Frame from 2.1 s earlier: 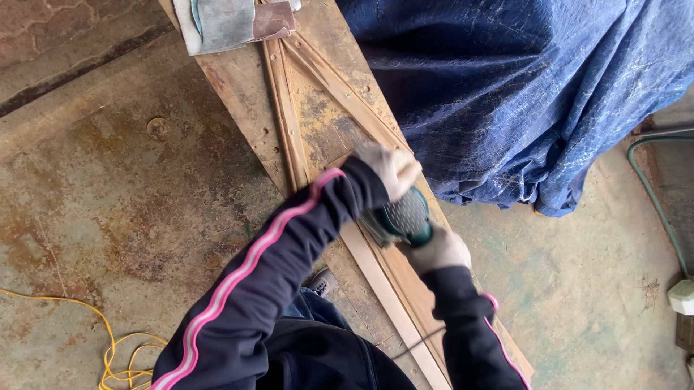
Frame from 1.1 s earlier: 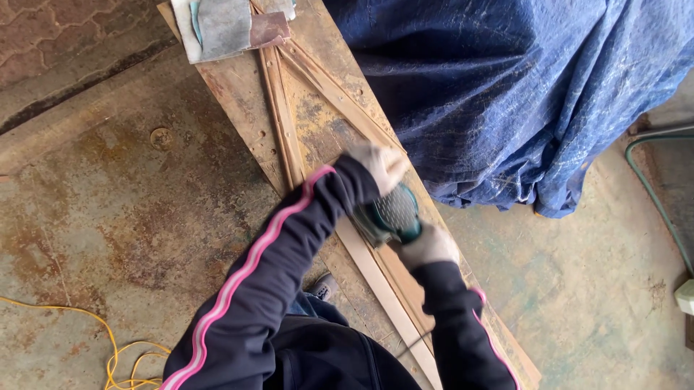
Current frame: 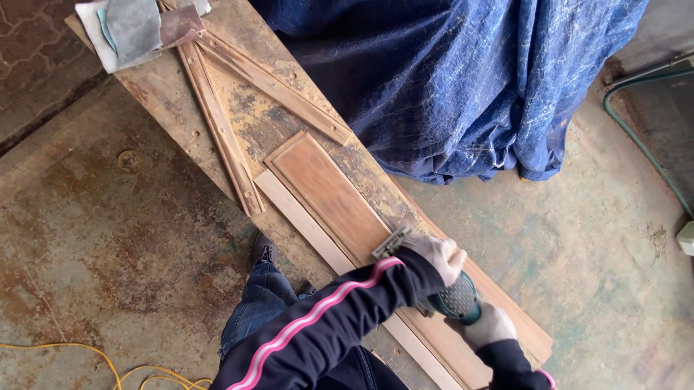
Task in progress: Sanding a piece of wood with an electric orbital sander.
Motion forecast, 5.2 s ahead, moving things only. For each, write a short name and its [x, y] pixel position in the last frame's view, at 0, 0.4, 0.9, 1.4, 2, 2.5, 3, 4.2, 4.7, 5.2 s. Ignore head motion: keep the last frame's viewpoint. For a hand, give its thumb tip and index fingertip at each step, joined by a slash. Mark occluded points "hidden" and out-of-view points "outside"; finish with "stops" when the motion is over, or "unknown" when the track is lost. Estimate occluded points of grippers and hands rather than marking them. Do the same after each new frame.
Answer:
teal electric orbital sander: [451, 296] [366, 194] [326, 157] [433, 283] [471, 346] [380, 224] [325, 163] [417, 256] [333, 138] [367, 184]
left hand: [465, 251]/[451, 254] [373, 139]/[360, 150] [334, 99]/[325, 109] [451, 235]/[437, 239] [494, 306]/[479, 302] [390, 173]/[380, 182] [331, 104]/[326, 118] [425, 208]/[411, 218] [344, 81]/[336, 95] [388, 128]/[376, 140]
right hand: [447, 320]/[466, 308] [372, 226]/[387, 212] [331, 192]/[354, 180] [427, 311]/[447, 305] [461, 367]/[482, 362] [380, 253]/[397, 240] [334, 193]/[351, 183] [415, 285]/[434, 278] [340, 171]/[358, 162] [363, 214]/[378, 212]

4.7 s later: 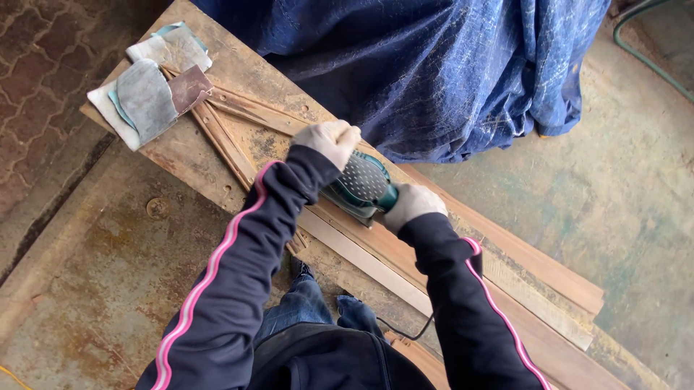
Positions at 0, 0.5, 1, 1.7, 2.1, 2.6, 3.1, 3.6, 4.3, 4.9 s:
teal electric orbital sander: [358, 183] [400, 218] [365, 199] [441, 287] [555, 371] [564, 363] [497, 305] [551, 350] [527, 368] [406, 294]
left hand: [358, 128]/[351, 140] [409, 160]/[399, 172] [371, 157]/[379, 165] [453, 245]/[453, 242] [596, 343]/[568, 323] [596, 332]/[569, 322] [516, 265]/[499, 260] [585, 316]/[557, 310] [559, 340]/[538, 331] [416, 251]/[403, 249]
right hand: [372, 214]/[386, 199] [403, 249]/[416, 241] [385, 243]/[386, 230] [460, 323]/[457, 305] [547, 388]/[555, 377] [555, 382]/[566, 370] [503, 333]/[514, 318] [543, 369]/[550, 357] [514, 382]/[529, 369] [410, 319]/[424, 302]

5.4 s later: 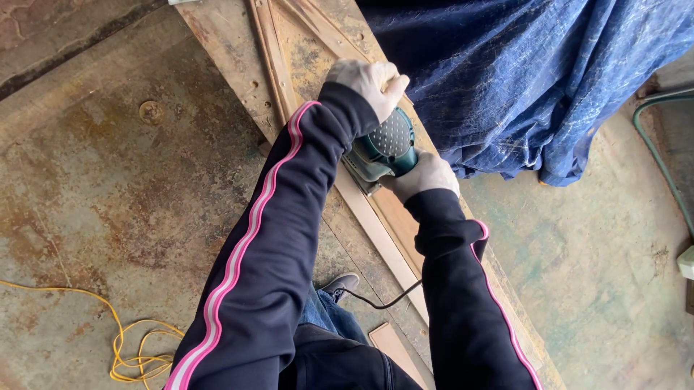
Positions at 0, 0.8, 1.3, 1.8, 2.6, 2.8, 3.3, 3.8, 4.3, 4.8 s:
teal electric orbital sander: [383, 142] [472, 278] [514, 347] [546, 332] outside outside outside [558, 386] [554, 378] [545, 367]
left hand: [407, 74]/[391, 86] [517, 240]/[494, 235] [504, 292]/[511, 265] [422, 242]/[424, 201] [455, 316]/[472, 281] [497, 381]/[486, 344] outside [606, 384]/[567, 364] [591, 367]/[558, 349] [584, 355]/[550, 337]
right hand: [380, 178]/[405, 165] [459, 296]/[479, 295] [508, 384]/[509, 388] [543, 366]/[544, 368] outside outside outside outside/[553, 389] outside/[551, 382] outside/[543, 369]

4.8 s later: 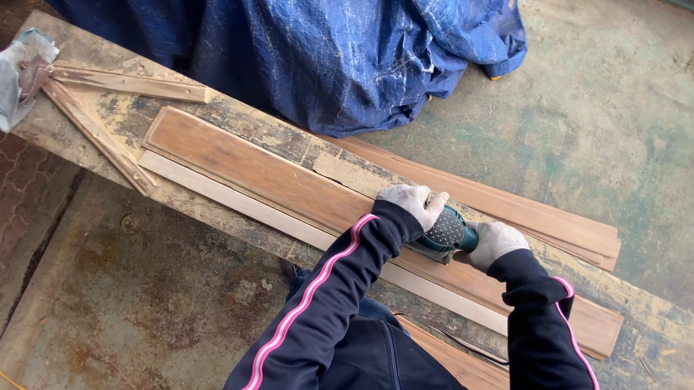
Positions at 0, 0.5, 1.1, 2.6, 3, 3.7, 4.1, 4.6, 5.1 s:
teal electric orbital sander: [440, 231] [416, 221] [358, 201] [191, 114] [199, 121] [360, 193] [476, 253] [508, 281] [434, 255]
left hand: [445, 196]/[426, 201] [418, 184]/[400, 193] [352, 162]/[344, 169] [181, 73]/[189, 85] [194, 83]/[201, 93] [363, 151]/[353, 164] [482, 212]/[463, 215] [511, 243]/[493, 242] [434, 218]/[422, 222]
right hand: [456, 258]/[459, 237] [430, 248]/[436, 224] [373, 228]/[381, 208] [215, 137]/[223, 125] [231, 140]/[239, 137] [374, 221]/[388, 209] [484, 281]/[499, 264] [512, 307]/[532, 291] [441, 278]/[457, 261]

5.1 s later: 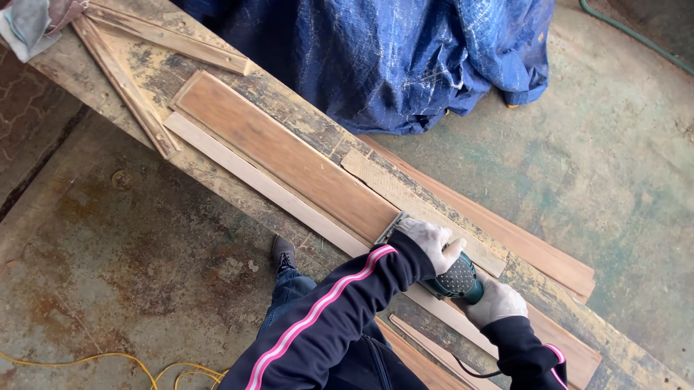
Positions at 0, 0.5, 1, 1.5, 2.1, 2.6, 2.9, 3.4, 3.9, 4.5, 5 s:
teal electric orbital sander: [450, 275] [383, 235] [306, 190] [229, 122] [232, 120] [353, 202] [433, 262] [427, 250] [335, 167] [461, 266] [476, 269]
left hand: [463, 243]/[446, 242] [388, 196]/[376, 200] [306, 144]/[297, 156] [212, 58]/[218, 72] [213, 57]/[218, 77] [345, 145]/[338, 159] [432, 209]/[417, 215] [427, 199]/[413, 205] [326, 112]/[322, 127] [459, 215]/[444, 212] [478, 220]/[461, 224]
right hand: [451, 297]/[466, 283] [390, 261]/[406, 241] [318, 214]/[334, 198] [239, 150]/[258, 135] [244, 147]/[262, 130] [363, 227]/[377, 212] [436, 288]/[453, 279] [429, 274]/[447, 268] [346, 194]/[359, 179] [460, 292]/[481, 286] [473, 296]/[487, 285]

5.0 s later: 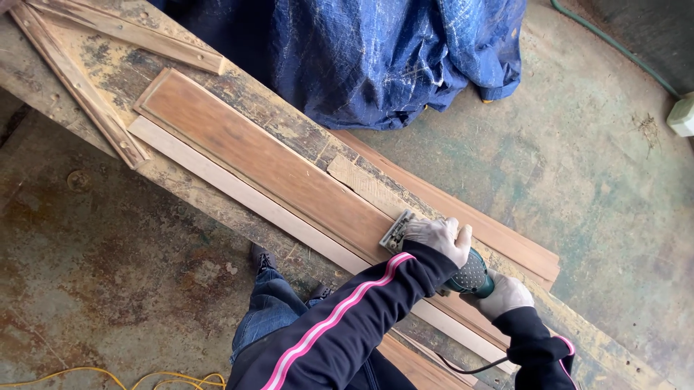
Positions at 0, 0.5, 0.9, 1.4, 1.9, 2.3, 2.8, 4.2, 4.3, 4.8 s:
teal electric orbital sander: [464, 272] [391, 220] [301, 164] [214, 96] [158, 75] [236, 132] [405, 245] [447, 291] [458, 296] [470, 311]
left hand: [468, 227]/[451, 229] [385, 170]/[371, 178] [287, 103]/[284, 121] [194, 27]/[198, 50] [138, 20]/[156, 40] [218, 80]/[230, 95] [404, 198]/[402, 199] [453, 247]/[439, 248] [467, 254]/[452, 254] [480, 272]/[465, 271]
right hand: [461, 296]/[472, 284] [400, 245]/[413, 229] [317, 191]/[333, 175] [230, 129]/[251, 110] [199, 106]/[207, 106] [272, 166]/[277, 165] [426, 278]/[426, 263] [458, 319]/[462, 299] [466, 321]/[470, 300] [476, 335]/[482, 313]

